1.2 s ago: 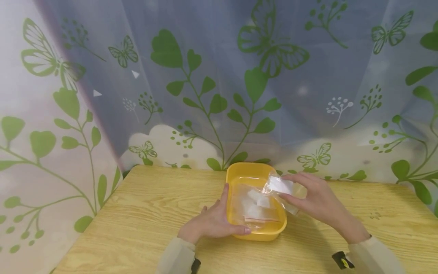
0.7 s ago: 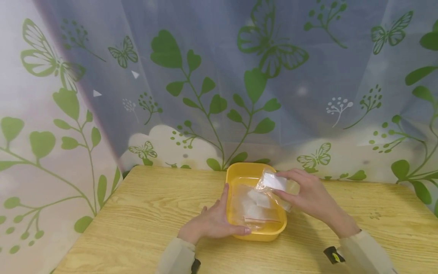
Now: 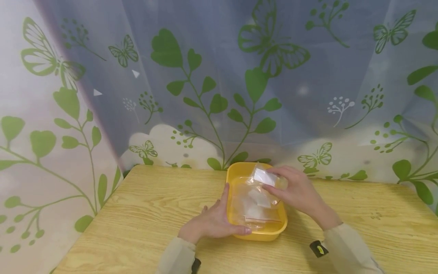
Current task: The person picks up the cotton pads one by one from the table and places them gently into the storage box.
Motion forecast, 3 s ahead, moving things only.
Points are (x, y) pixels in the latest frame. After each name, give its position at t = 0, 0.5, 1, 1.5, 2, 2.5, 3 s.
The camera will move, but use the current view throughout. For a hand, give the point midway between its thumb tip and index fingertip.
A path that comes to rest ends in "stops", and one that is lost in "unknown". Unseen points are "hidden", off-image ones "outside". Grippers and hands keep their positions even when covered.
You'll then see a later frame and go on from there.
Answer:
white cotton pad in clear plastic bag: (265, 179) (261, 177) (262, 176) (259, 193) stops
right hand: (264, 178) (261, 176) (262, 175) (262, 175) (272, 172) (284, 177) (279, 182)

